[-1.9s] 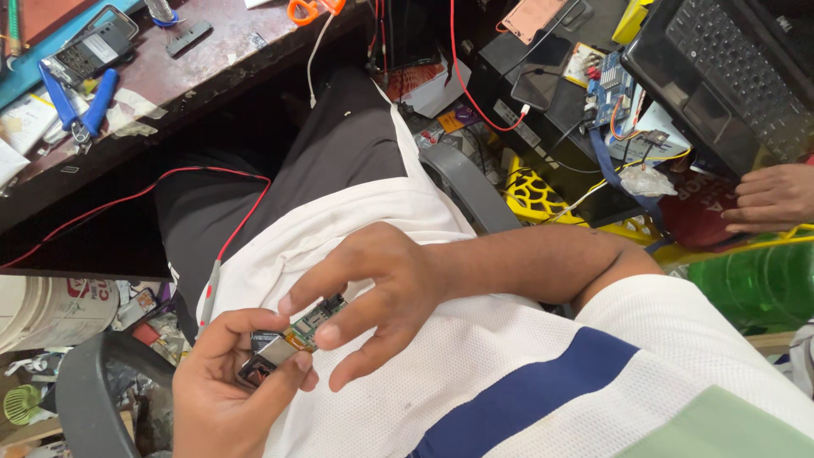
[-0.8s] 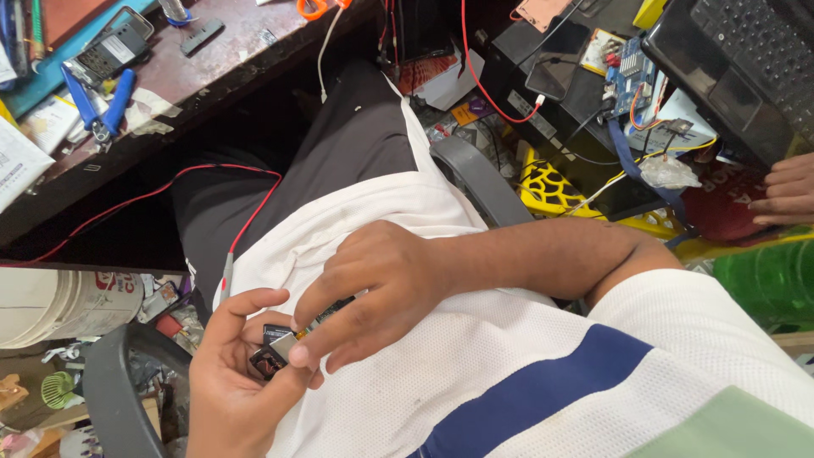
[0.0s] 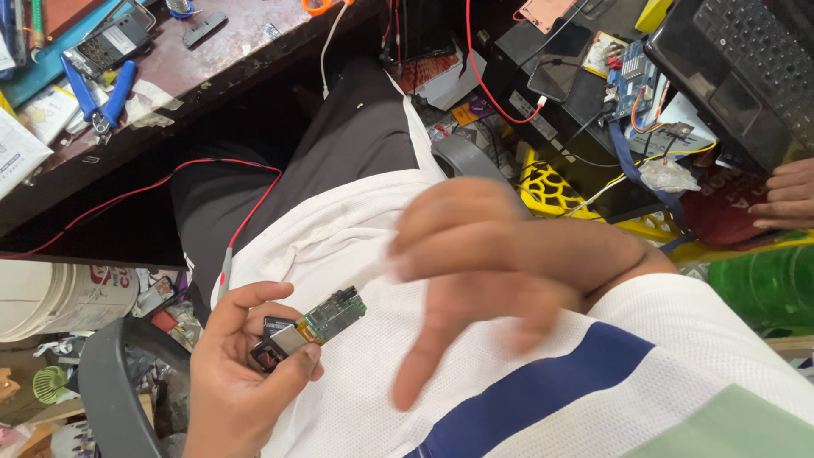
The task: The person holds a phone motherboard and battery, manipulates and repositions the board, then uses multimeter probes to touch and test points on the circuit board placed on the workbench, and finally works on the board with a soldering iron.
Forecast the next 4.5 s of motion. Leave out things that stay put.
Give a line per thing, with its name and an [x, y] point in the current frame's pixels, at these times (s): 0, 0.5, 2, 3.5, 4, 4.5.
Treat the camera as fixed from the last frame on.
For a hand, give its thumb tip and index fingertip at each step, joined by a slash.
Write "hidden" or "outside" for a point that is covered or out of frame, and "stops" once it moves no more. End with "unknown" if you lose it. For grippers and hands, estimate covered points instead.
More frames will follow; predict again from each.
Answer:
green phone motherboard with attached display: [308, 329] [311, 324] [312, 328] [316, 318] [322, 332] [325, 337]
left hand: [313, 350]/[290, 291] [315, 344]/[293, 287] [316, 345]/[299, 289] [316, 342]/[304, 280] [317, 365]/[308, 292] [315, 372]/[310, 301]
right hand: [395, 413]/[530, 340] [506, 272]/[732, 116] [362, 383]/[339, 351] [339, 325]/[301, 291] [364, 337]/[306, 309] [368, 342]/[323, 317]

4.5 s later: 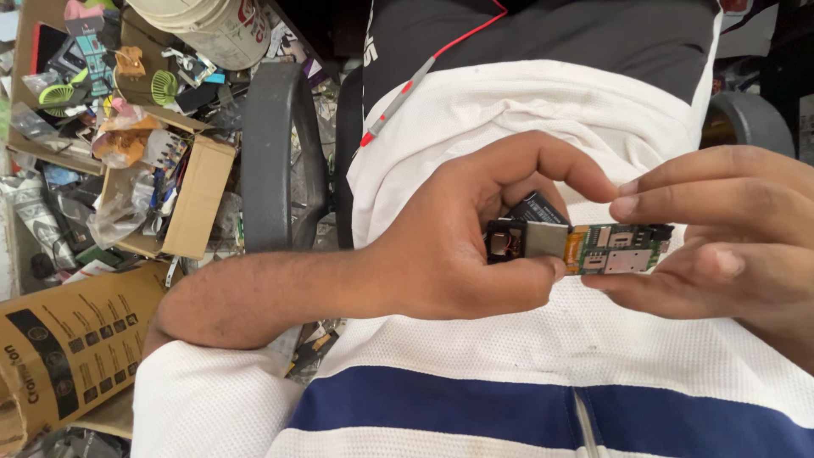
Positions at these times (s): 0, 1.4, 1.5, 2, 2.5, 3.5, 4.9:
green phone motherboard with attached display: [579, 248] [583, 241] [582, 237] [633, 214] [641, 212] [572, 221] [604, 209]
black phone battery: [535, 211] [535, 208] [533, 205] hidden hidden [528, 190] [523, 188]
left hand: [546, 276]/[592, 199] [548, 270]/[588, 199] [552, 264]/[588, 190] [549, 230]/[618, 203] [548, 231]/[627, 204] [539, 240]/[591, 153] [555, 199]/[577, 149]
right hand: [578, 275]/[666, 241] [585, 272]/[678, 214] [596, 284]/[679, 190] [628, 222]/[657, 194] [643, 248]/[661, 223] [661, 198]/[693, 180] [593, 229]/[765, 198]

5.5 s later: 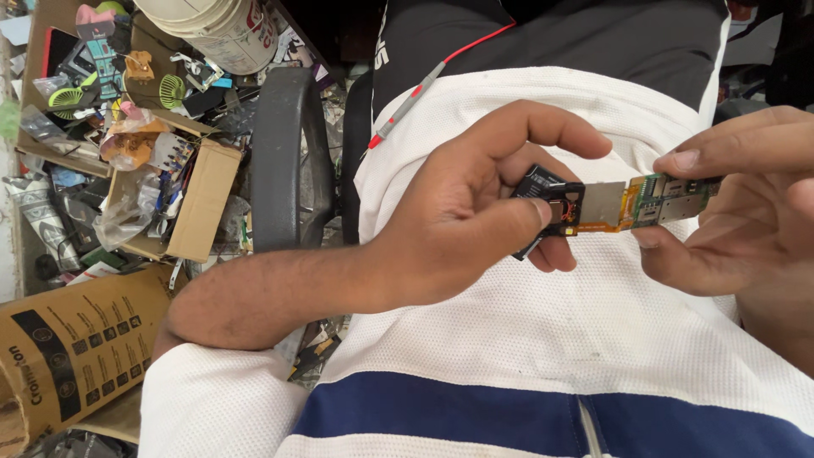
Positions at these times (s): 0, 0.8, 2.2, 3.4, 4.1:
green phone motherboard with attached display: [632, 204] [625, 209] [619, 211] [473, 186] [589, 203]
black phone battery: [537, 197] [523, 204] [523, 197] hidden [507, 190]
left hand: [533, 210]/[580, 152] [558, 222]/[593, 153] [548, 214]/[583, 157] [371, 192]/[377, 140] [527, 212]/[559, 158]
right hand: [618, 224]/[793, 191] [623, 227]/[781, 198] [612, 234]/[768, 228] [605, 214]/[641, 244] [589, 224]/[672, 207]

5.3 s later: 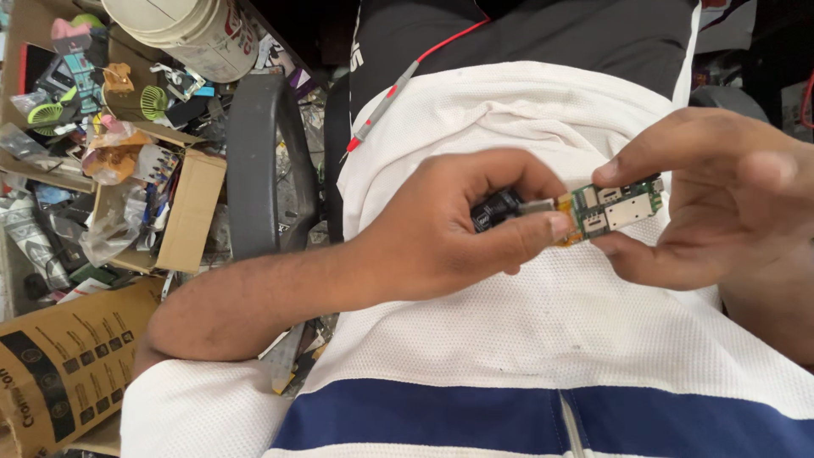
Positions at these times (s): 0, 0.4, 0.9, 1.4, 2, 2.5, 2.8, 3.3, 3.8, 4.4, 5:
green phone motherboard with attached display: [588, 214] [616, 229] [619, 244] [611, 244] [610, 247] [610, 244] [604, 240] stops
black phone battery: [493, 210] [486, 239] [496, 272] stops
left hand: [560, 229]/[559, 218] [572, 260]/[574, 254] [576, 303]/[571, 283] [576, 310]/[563, 292] [579, 308]/[564, 290] [578, 305]/[567, 285] [573, 298]/[564, 279] [569, 291]/[570, 276] [572, 299]/[561, 284] stops
right hand: [589, 236]/[752, 159] [622, 241]/[652, 143] [637, 267]/[662, 160] [632, 264]/[664, 159] [631, 264]/[679, 167] [630, 262]/[681, 167] [628, 261]/[673, 161] [621, 262]/[662, 163] stops

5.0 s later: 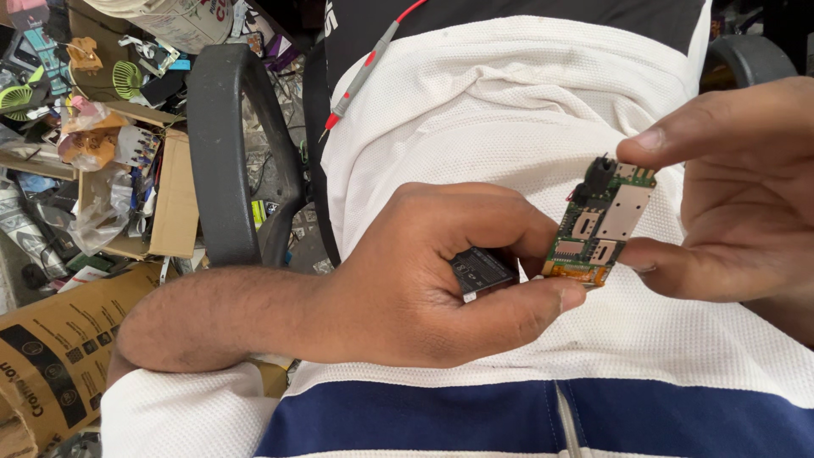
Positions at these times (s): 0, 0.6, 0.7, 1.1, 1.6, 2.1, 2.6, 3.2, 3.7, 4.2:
green phone motherboard with attached display: [596, 232] [603, 232] [603, 231] [602, 229] [605, 225] [592, 209] [532, 63] outside outside outside
black phone battery: [482, 272] [485, 269] [485, 268] [483, 257] [485, 253] [483, 241] hidden hidden hidden hidden
red and gray multimeter probe: [361, 76] [361, 76] [361, 76] [361, 76] [361, 76] [361, 76] [361, 76] [361, 76] [361, 76] [381, 56]
left hand: [563, 306]/[553, 283] [564, 302]/[558, 280] [562, 299]/[556, 279] [561, 288]/[563, 270] [566, 283]/[566, 265] [561, 266]/[559, 255] [528, 86]/[524, 84] outside outside outside
right hand: [617, 245]/[671, 137] [619, 253]/[673, 148] [622, 252]/[677, 150] [620, 252]/[672, 153] [618, 243]/[676, 146] [620, 233]/[708, 108] [542, 41]/outside outside outside outside

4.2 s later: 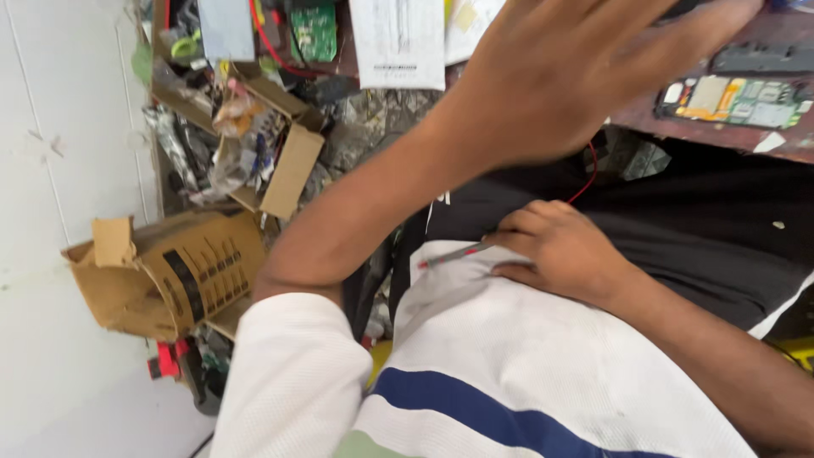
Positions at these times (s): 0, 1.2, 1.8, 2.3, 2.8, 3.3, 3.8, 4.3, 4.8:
red and gray multimeter probe: [460, 253] hidden hidden [312, 228] [663, 103] [621, 94] [611, 204] [666, 93] [662, 92]
black and gray multimeter probe: hidden hidden [746, 374] outside [755, 251] [781, 247] [798, 243] [796, 253] [769, 241]
left hand: [630, 53]/[680, 26] [470, 325]/[422, 319] [406, 452]/[434, 444] [301, 194]/[333, 144] [704, 133]/[709, 95] [707, 106]/[700, 91] [696, 173]/[708, 136] [722, 130]/[730, 100] [720, 126]/[726, 106]
right hand: [500, 268]/[493, 241] [569, 214]/[578, 206] [725, 304]/[735, 294] outside [717, 173]/[747, 166] [741, 162]/[775, 165] [737, 157]/[767, 159] [732, 168]/[766, 172] [696, 155]/[730, 158]

